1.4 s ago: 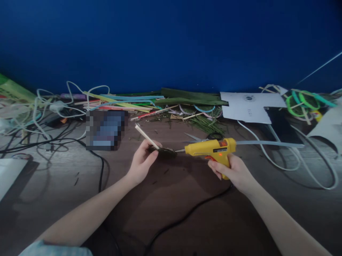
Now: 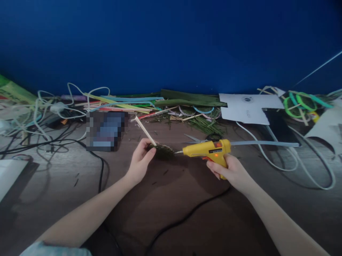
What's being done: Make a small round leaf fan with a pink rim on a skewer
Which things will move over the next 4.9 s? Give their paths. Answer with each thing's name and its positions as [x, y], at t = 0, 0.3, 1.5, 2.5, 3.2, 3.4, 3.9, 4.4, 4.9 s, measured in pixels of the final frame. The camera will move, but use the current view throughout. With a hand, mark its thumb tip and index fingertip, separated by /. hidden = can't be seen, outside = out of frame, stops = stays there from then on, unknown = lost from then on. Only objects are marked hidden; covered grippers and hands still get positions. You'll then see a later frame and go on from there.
yellow hot glue gun: [211, 149] [206, 151] [189, 139] stops
round green leaf fan on a skewer: [163, 151] [161, 149] [173, 162] [170, 163] [171, 163] [172, 163] [172, 162] stops
pink pipe cleaner: hidden hidden hidden hidden [192, 101] [215, 125] [178, 125] [178, 120] [209, 130]
left hand: [155, 148]/[155, 146] [151, 146]/[151, 143] [163, 161]/[165, 157] stops
right hand: [207, 162]/[208, 165] [204, 162]/[203, 165] [190, 141]/[197, 145] [146, 108]/[145, 110] [225, 106]/[224, 108] [247, 125]/[247, 127] [197, 115]/[190, 117] [175, 119]/[173, 122] [204, 130]/[200, 133]

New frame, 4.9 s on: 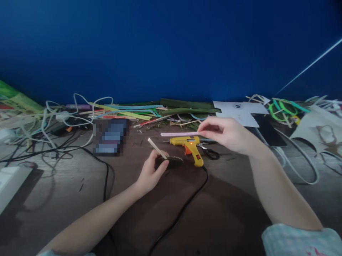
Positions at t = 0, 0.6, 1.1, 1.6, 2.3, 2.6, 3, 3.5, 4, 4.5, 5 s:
round green leaf fan on a skewer: [173, 161] [172, 160] [172, 160] [172, 161] [172, 162] [172, 164] [172, 165] [170, 164] [167, 162] [167, 160] [166, 159]
pink pipe cleaner: [206, 133] [205, 148] [206, 149] [207, 149] [207, 149] [208, 150] [208, 152] [205, 158] [209, 173] [205, 179] [201, 183]
left hand: [166, 161]/[166, 157] [165, 160]/[165, 156] [165, 160]/[164, 155] [164, 160]/[163, 155] [163, 160]/[166, 154] [163, 160]/[168, 155] [162, 160]/[166, 156] [159, 158]/[162, 153] [157, 155]/[159, 151] [156, 154]/[157, 149] [155, 153]/[156, 148]
right hand: [201, 133]/[198, 135] [197, 148]/[198, 152] [197, 150]/[198, 153] [197, 150]/[199, 153] [198, 151]/[199, 155] [198, 151]/[200, 155] [198, 153]/[199, 157] [195, 157]/[197, 160] [191, 163]/[195, 166] [187, 166]/[190, 169] [182, 167]/[185, 169]

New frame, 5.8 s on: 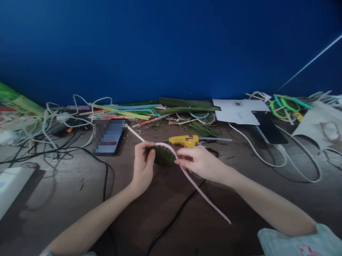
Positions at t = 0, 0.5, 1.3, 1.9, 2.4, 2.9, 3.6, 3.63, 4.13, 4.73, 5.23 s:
round green leaf fan on a skewer: [164, 155] [166, 151] [176, 142] [185, 139] [186, 135] [189, 134] [190, 132] [191, 131] [191, 131] [191, 137] [190, 135]
pink pipe cleaner: [192, 181] [189, 180] [193, 168] [205, 156] [205, 146] [206, 135] [210, 136] [210, 137] [206, 145] [208, 159] [209, 141]
left hand: [152, 150]/[152, 146] [156, 146]/[156, 142] [161, 145]/[165, 134] [169, 135]/[173, 136] [171, 132]/[173, 132] [169, 134]/[176, 132] [166, 134]/[175, 132] [166, 134]/[175, 132] [160, 136]/[169, 132] [154, 142]/[167, 140] [160, 137]/[168, 135]
right hand: [175, 161]/[182, 166] [178, 156]/[187, 164] [188, 143]/[191, 150] [197, 137]/[196, 142] [203, 137]/[195, 138] [207, 138]/[197, 137] [210, 138]/[200, 133] [211, 138]/[200, 134] [210, 141]/[201, 134] [213, 140]/[206, 144] [215, 139]/[204, 136]

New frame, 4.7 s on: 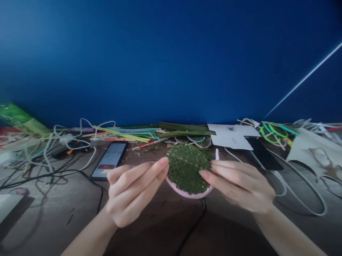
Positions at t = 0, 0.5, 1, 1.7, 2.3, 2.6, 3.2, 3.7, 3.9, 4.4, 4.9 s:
pink pipe cleaner: [205, 193] [205, 174] [209, 165] stops
left hand: [155, 173]/[167, 173] [161, 167]/[168, 167] [168, 162]/[173, 161] [168, 164]/[172, 165] [170, 168]/[173, 169] [169, 168]/[173, 168] [169, 168]/[173, 167] [167, 171]/[176, 167] [168, 171]/[176, 168] [170, 171]/[176, 168] [173, 177]/[173, 168]
right hand: [210, 172]/[202, 177] [211, 171]/[200, 170] [203, 163]/[201, 167] [205, 165]/[206, 175] [201, 165]/[186, 153] [196, 165]/[183, 156] [195, 165]/[183, 154] [196, 164]/[184, 155] [196, 164]/[184, 155] [196, 164]/[184, 155] [196, 162]/[186, 153]

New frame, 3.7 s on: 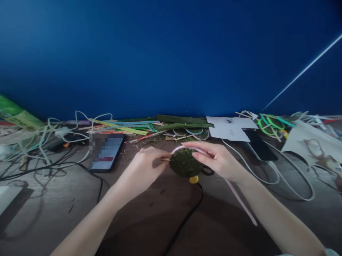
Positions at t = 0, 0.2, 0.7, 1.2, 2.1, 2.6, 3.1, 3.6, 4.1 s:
round green leaf fan on a skewer: [185, 162] [186, 162] [186, 162] [186, 162] [186, 161] [186, 161] [187, 159] [186, 161] [183, 171]
pink pipe cleaner: [207, 154] [207, 154] [208, 154] [207, 152] [208, 152] [208, 152] [208, 152] [207, 155] [203, 164]
left hand: [165, 161]/[173, 158] [166, 161]/[173, 158] [168, 161]/[173, 159] [171, 168]/[171, 159] [170, 165]/[172, 157] [170, 164]/[171, 157] [171, 162]/[171, 156] [169, 157]/[171, 151] [171, 163]/[176, 162]
right hand: [193, 154]/[182, 146] [193, 154]/[182, 145] [193, 154]/[182, 146] [193, 152]/[184, 144] [193, 152]/[184, 144] [194, 152]/[184, 144] [195, 151]/[185, 142] [193, 154]/[182, 148] [187, 164]/[175, 160]

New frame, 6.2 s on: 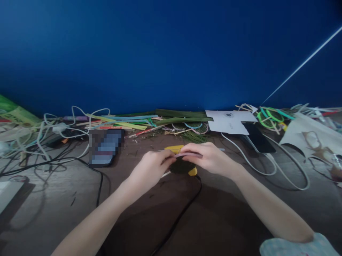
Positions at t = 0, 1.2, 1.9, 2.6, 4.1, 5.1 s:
yellow hot glue gun: [180, 150] [180, 150] [183, 147] [188, 133] [181, 138] [185, 135]
round green leaf fan on a skewer: [181, 166] [141, 132] [145, 136] [152, 143] [160, 154] [159, 153]
pink pipe cleaner: [199, 156] [156, 98] [167, 96] [191, 117] [213, 145] [208, 140]
left hand: [174, 158]/[174, 163] [134, 133]/[134, 133] [135, 134]/[137, 137] [143, 140]/[143, 144] [150, 148]/[153, 152] [149, 148]/[152, 151]
right hand: [184, 157]/[179, 155] [195, 149]/[201, 150] [192, 155]/[194, 149] [204, 150]/[191, 140] [195, 146]/[196, 152] [198, 144]/[197, 149]

